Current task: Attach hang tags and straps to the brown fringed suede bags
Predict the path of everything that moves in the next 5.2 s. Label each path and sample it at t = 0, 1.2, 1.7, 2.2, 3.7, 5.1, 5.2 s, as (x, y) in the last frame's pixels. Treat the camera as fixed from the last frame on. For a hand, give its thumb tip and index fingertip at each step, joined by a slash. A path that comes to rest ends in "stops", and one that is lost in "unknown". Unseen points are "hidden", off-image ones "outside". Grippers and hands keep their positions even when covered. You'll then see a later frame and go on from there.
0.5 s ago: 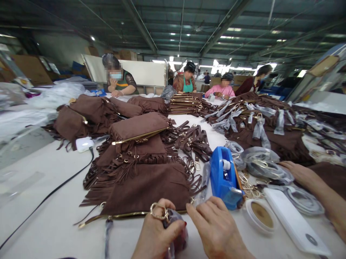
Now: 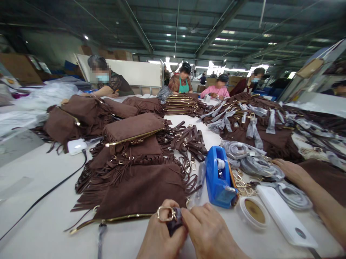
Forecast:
brown fringed suede bag: (142, 191) (142, 191) (142, 191) (142, 191) (150, 228) (150, 209) (151, 212)
plastic-wrapped coiled strap with gold clasps: (174, 222) hidden (193, 237) (197, 244) (193, 252) (195, 206) (202, 208)
right hand: (191, 221)/(181, 217) (198, 215)/(184, 213) (185, 227)/(184, 223) (198, 199)/(199, 206) (203, 132)/(204, 138) (203, 116)/(199, 119) (210, 98)/(208, 106)

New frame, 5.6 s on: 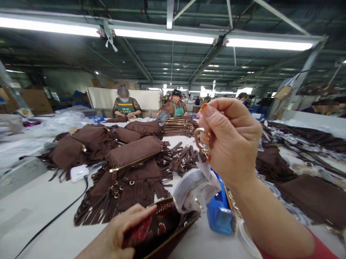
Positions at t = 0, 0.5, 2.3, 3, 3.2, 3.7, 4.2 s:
brown fringed suede bag: (159, 230) (161, 212) (164, 243) (151, 217) (154, 217) (144, 227) (144, 230)
plastic-wrapped coiled strap with gold clasps: (196, 189) (194, 192) (182, 220) (168, 222) (175, 217) (160, 229) (157, 218)
left hand: (131, 258)/(161, 215) (154, 214)/(146, 223) (160, 213)/(165, 216) (149, 192)/(149, 197) (148, 192)/(146, 195) (141, 198)/(139, 201) (121, 204)/(120, 208)
right hand: (205, 112)/(203, 118) (212, 147)/(211, 151) (193, 159)/(192, 161) (196, 161)/(194, 162) (193, 163)/(192, 164) (164, 167)/(167, 170) (172, 176)/(172, 180)

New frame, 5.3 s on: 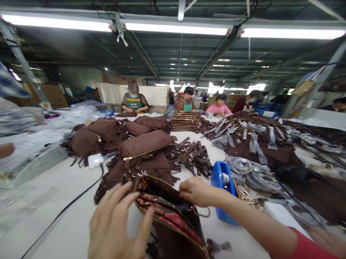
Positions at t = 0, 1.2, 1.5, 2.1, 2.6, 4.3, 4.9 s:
brown fringed suede bag: (170, 222) (155, 224) (162, 219) (163, 219) (166, 222) (163, 219) (164, 220)
plastic-wrapped coiled strap with gold clasps: (183, 209) (177, 217) (173, 226) (168, 227) (166, 229) hidden hidden
left hand: (152, 195)/(146, 179) (153, 211)/(151, 213) (163, 199)/(163, 200) (168, 203)/(170, 202) (169, 202)/(170, 203) (165, 203)/(166, 203) unknown
right hand: (182, 194)/(184, 201) (169, 231)/(164, 218) (169, 238)/(165, 237) (179, 222)/(176, 223) (174, 231)/(174, 233) (171, 215)/(167, 213) unknown

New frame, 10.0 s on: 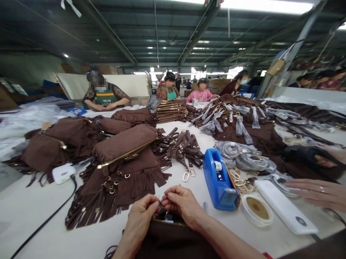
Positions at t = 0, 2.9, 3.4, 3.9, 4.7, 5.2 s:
brown fringed suede bag: (169, 240) hidden hidden (169, 230) (158, 223) (157, 229)

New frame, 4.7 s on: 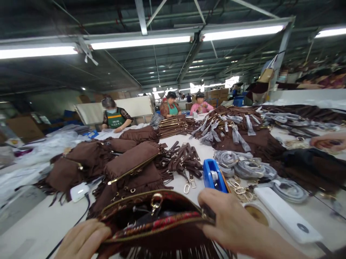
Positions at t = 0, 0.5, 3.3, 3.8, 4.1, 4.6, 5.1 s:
brown fringed suede bag: (157, 229) (157, 236) (164, 243) (161, 241) (155, 232) (156, 236) (160, 242)
right hand: (202, 223)/(202, 215) (191, 219)/(192, 210) (206, 213)/(203, 205) (199, 201)/(196, 200) (192, 186)/(190, 186) (187, 180)/(185, 179) (169, 243)/(161, 219)

